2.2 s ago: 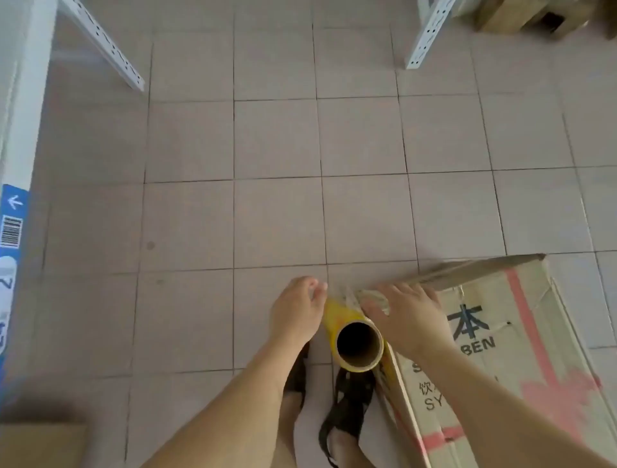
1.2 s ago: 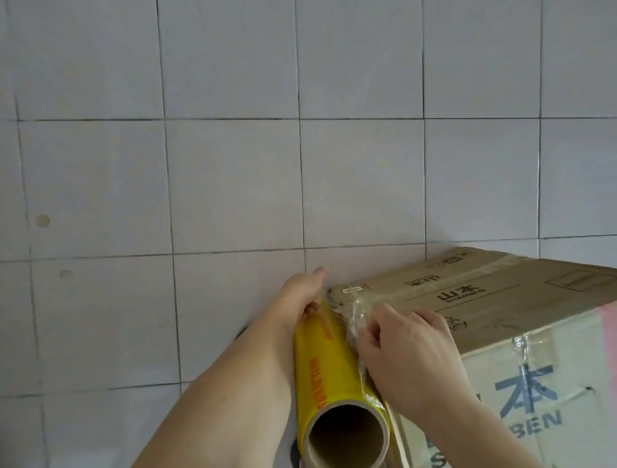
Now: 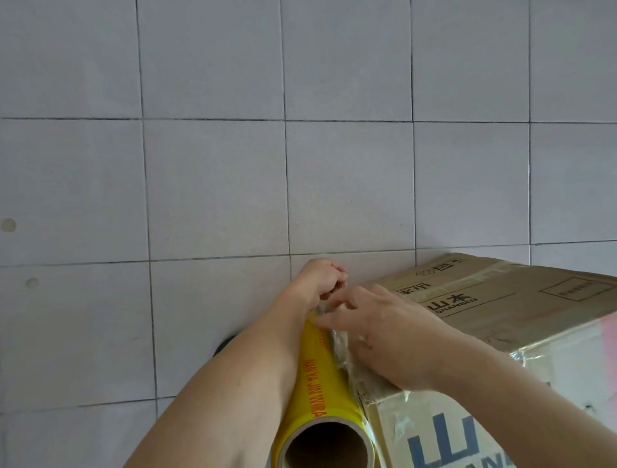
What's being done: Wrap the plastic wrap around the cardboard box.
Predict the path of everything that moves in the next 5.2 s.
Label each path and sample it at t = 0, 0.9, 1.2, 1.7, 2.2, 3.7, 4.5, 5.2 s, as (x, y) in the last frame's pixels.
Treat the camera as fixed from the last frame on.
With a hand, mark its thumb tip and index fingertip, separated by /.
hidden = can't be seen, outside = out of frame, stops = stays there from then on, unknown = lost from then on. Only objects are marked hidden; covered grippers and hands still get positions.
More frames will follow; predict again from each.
yellow roll of plastic wrap: (321, 400) (321, 402) (318, 405) (320, 419) (320, 419) outside outside outside
left hand: (342, 279)/(347, 278) (345, 283)/(350, 280) (355, 297)/(355, 288) (373, 295)/(348, 295) (364, 306)/(344, 318) outside outside outside
right hand: (346, 333)/(303, 306) (362, 313)/(354, 320) (381, 343)/(394, 363) (344, 392)/(348, 370) outside/(377, 421) outside outside outside

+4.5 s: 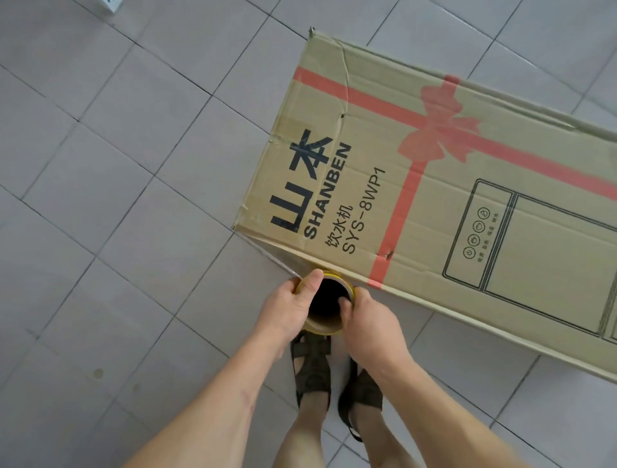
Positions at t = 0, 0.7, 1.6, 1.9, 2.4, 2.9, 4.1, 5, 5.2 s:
yellow roll of plastic wrap: (325, 301) (352, 315) (393, 333) (402, 332) (439, 355) (466, 364) (511, 381) (558, 395) (568, 393)
left hand: (323, 264)/(316, 286) (346, 293)/(345, 297) (385, 320)/(367, 311) (398, 320)/(381, 323) (431, 343)/(425, 334) (457, 351)/(443, 335) (518, 383)/(475, 353) (557, 402)/(535, 388) (586, 404)/(523, 371)
right hand: (342, 291)/(349, 302) (369, 309)/(381, 309) (409, 319)/(422, 334) (431, 328)/(425, 307) (460, 341)/(465, 353) (493, 348)/(492, 362) (559, 374)/(529, 358) (613, 397)/(594, 402) outside/(586, 397)

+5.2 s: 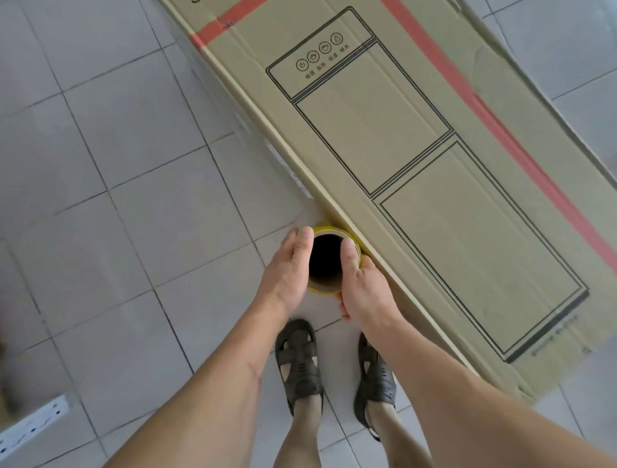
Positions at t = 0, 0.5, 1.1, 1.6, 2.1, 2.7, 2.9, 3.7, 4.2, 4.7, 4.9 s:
yellow roll of plastic wrap: (329, 260) (345, 278) (368, 303) (382, 340) (398, 364) (427, 388) (429, 384) (447, 412) (460, 440) (495, 454) (497, 449)
left hand: (310, 221)/(303, 224) (314, 250)/(315, 245) (352, 270)/(331, 266) (362, 310)/(370, 317) (386, 340)/(375, 336) (406, 362)/(413, 356) (402, 355)/(409, 355) (424, 387)/(418, 369) (427, 429)/(416, 404) (469, 438)/(456, 418) (481, 433)/(455, 400)
right hand: (347, 234)/(338, 263) (369, 253)/(354, 280) (383, 295)/(370, 311) (416, 312)/(405, 306) (416, 335)/(418, 351) (458, 357)/(441, 353) (466, 361)/(446, 388) (470, 385)/(453, 384) (494, 417)/(473, 401) (496, 428)/(508, 429) (501, 425)/(490, 413)

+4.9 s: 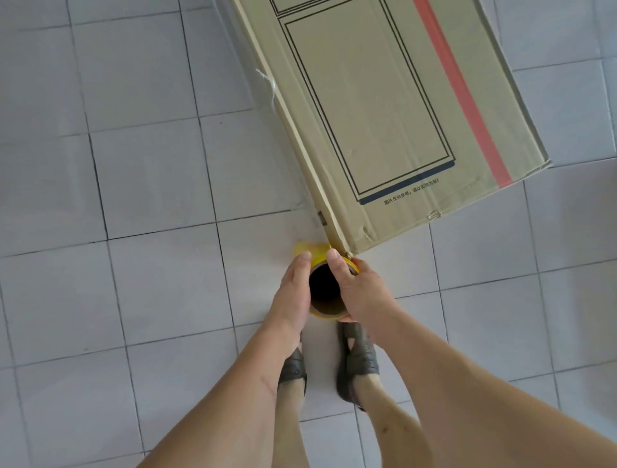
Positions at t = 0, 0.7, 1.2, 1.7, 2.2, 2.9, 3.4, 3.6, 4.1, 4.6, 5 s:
yellow roll of plastic wrap: (328, 283) (386, 276) (413, 269) (434, 257) (459, 251) (490, 229) (519, 223) (526, 217) (539, 203) (570, 194) (578, 180)
left hand: (309, 248)/(315, 254) (346, 263)/(364, 264) (380, 247)/(378, 245) (400, 254)/(404, 248) (431, 252)/(429, 246) (474, 224)/(453, 228) (493, 226)/(471, 225) (492, 218)/(489, 214) (501, 212)/(504, 201) (564, 201)/(516, 208) (553, 193)/(542, 183)
right hand: (329, 244)/(338, 262) (372, 255)/(387, 255) (401, 228)/(398, 235) (423, 228)/(420, 230) (450, 216)/(448, 212) (476, 205)/(466, 207) (502, 194)/(488, 198) (508, 191)/(503, 195) (529, 179)/(517, 186) (552, 178)/(543, 178) (562, 170)/(540, 166)

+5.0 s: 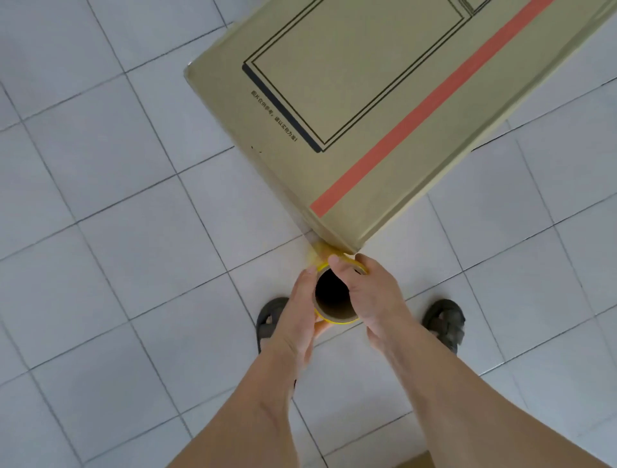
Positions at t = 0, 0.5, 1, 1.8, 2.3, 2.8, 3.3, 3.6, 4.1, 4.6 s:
yellow roll of plastic wrap: (336, 288) (377, 279) (398, 268) (430, 239) (446, 222) (457, 206) (476, 187) (493, 173) (521, 151) (541, 129)
left hand: (316, 267)/(332, 272) (350, 270)/(367, 269) (365, 254)/(384, 247) (403, 241)/(417, 232) (426, 209)/(425, 214) (432, 212)/(448, 200) (454, 185)/(470, 181) (468, 175)/(483, 172) (488, 149)/(512, 156) (510, 126)/(523, 128)
right hand: (333, 252)/(342, 251) (376, 241)/(371, 240) (395, 225)/(392, 235) (414, 196)/(416, 196) (453, 184)/(433, 188) (476, 170)/(452, 178) (502, 149)/(469, 165) (516, 123)/(484, 133) (541, 94)/(510, 115) (548, 75)/(541, 105)

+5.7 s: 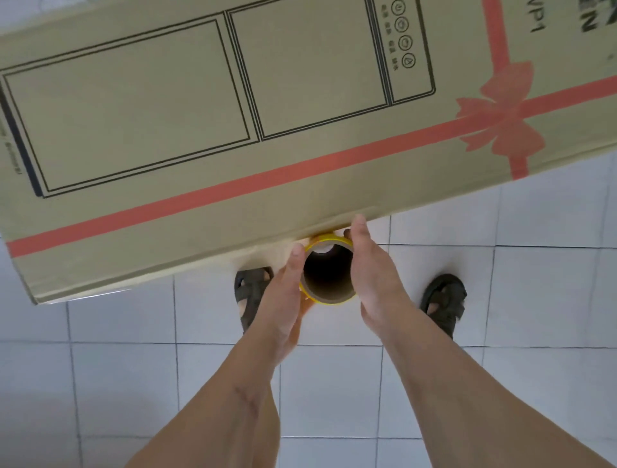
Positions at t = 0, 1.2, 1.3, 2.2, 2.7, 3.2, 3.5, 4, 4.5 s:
yellow roll of plastic wrap: (329, 268) (404, 247) (406, 246) (455, 232) (475, 226) (505, 218) (515, 216) (552, 204) (590, 193)
left hand: (305, 249)/(328, 254) (371, 227)/(393, 239) (374, 224)/(396, 235) (427, 205)/(443, 218) (468, 196)/(435, 216) (481, 190)/(484, 206) (488, 184)/(494, 202) (543, 167)/(525, 188) (602, 147)/(546, 179)
right hand: (359, 216)/(340, 230) (438, 197)/(417, 219) (444, 199)/(419, 210) (488, 189)/(466, 196) (512, 192)/(484, 194) (549, 173)/(521, 176) (561, 168)/(516, 188) (595, 160)/(544, 180) outside/(581, 172)

